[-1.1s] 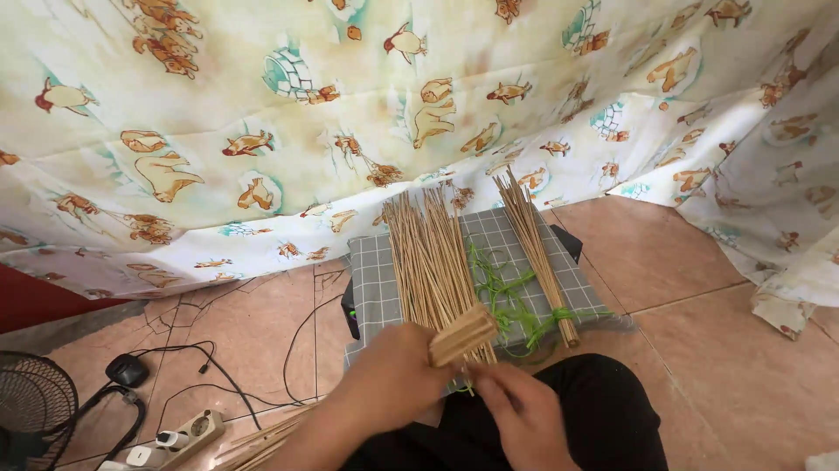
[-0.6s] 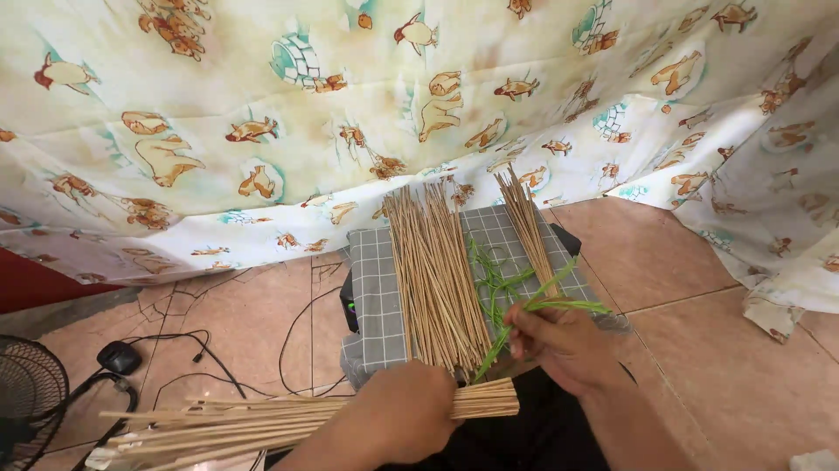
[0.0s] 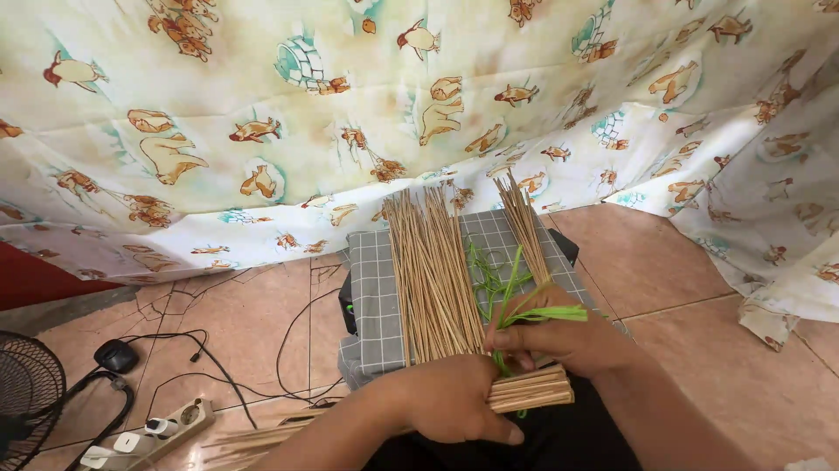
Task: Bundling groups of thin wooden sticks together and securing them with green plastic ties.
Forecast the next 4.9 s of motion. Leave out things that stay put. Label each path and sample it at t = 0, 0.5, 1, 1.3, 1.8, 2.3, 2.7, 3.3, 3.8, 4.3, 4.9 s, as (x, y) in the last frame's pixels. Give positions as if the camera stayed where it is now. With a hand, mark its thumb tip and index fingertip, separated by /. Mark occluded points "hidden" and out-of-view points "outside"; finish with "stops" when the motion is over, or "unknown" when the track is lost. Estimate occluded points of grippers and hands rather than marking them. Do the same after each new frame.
bundle of thin wooden sticks: (321, 421) (322, 408) (258, 347) (272, 390) (281, 388) (264, 390) (259, 408) (270, 409) (267, 426) (262, 429) (281, 448)
green plastic tie: (506, 318) (499, 305) (451, 312) (512, 369) (500, 388) (469, 370) (464, 360) (470, 373) (471, 382) (454, 364) (474, 385)
left hand: (506, 441)/(475, 418) (485, 410)/(518, 402) (409, 321)/(400, 326) (455, 376)/(447, 382) (456, 380)/(446, 388) (427, 370)/(419, 375) (410, 376)/(416, 370) (431, 374)/(426, 379) (433, 383)/(427, 388) (408, 381)/(408, 380) (434, 383)/(428, 380)
right hand: (498, 345)/(501, 351) (514, 296)/(487, 265) (523, 412)/(504, 391) (474, 308)/(467, 307) (505, 364)/(502, 359) (515, 400)/(483, 386) (490, 456)/(494, 451) (527, 454)/(525, 454) outside outside/(504, 467) (474, 431)/(480, 421)

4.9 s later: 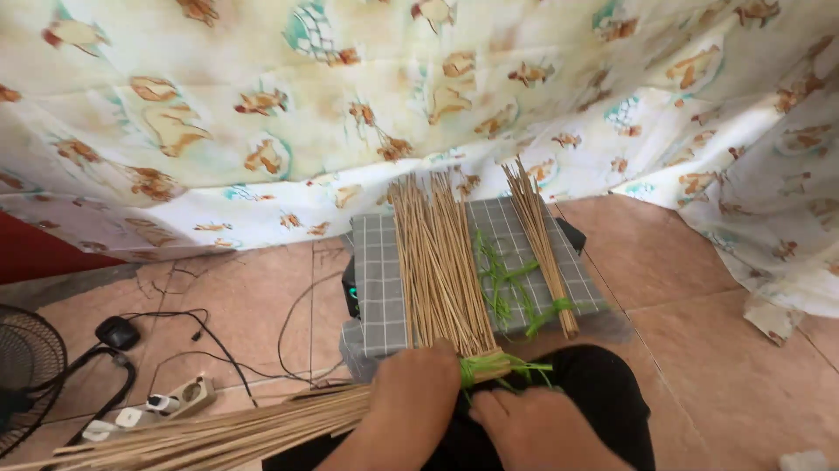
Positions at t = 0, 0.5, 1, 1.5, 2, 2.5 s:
bundle of thin wooden sticks: (282, 425) (463, 419) (448, 387) (443, 378) (450, 371) (451, 373)
green plastic tie: (477, 368) (489, 336) (474, 301) (459, 305) stops
left hand: (437, 365)/(430, 362) (491, 372)/(507, 333) (464, 289)/(468, 303) (454, 288)/(454, 293) (440, 285)/(452, 298) (434, 284)/(448, 302)
right hand: (476, 413)/(483, 403) (504, 384)/(500, 380) (482, 318)/(476, 317) (465, 300)/(464, 304) (472, 302)/(471, 310) (474, 302)/(472, 306)

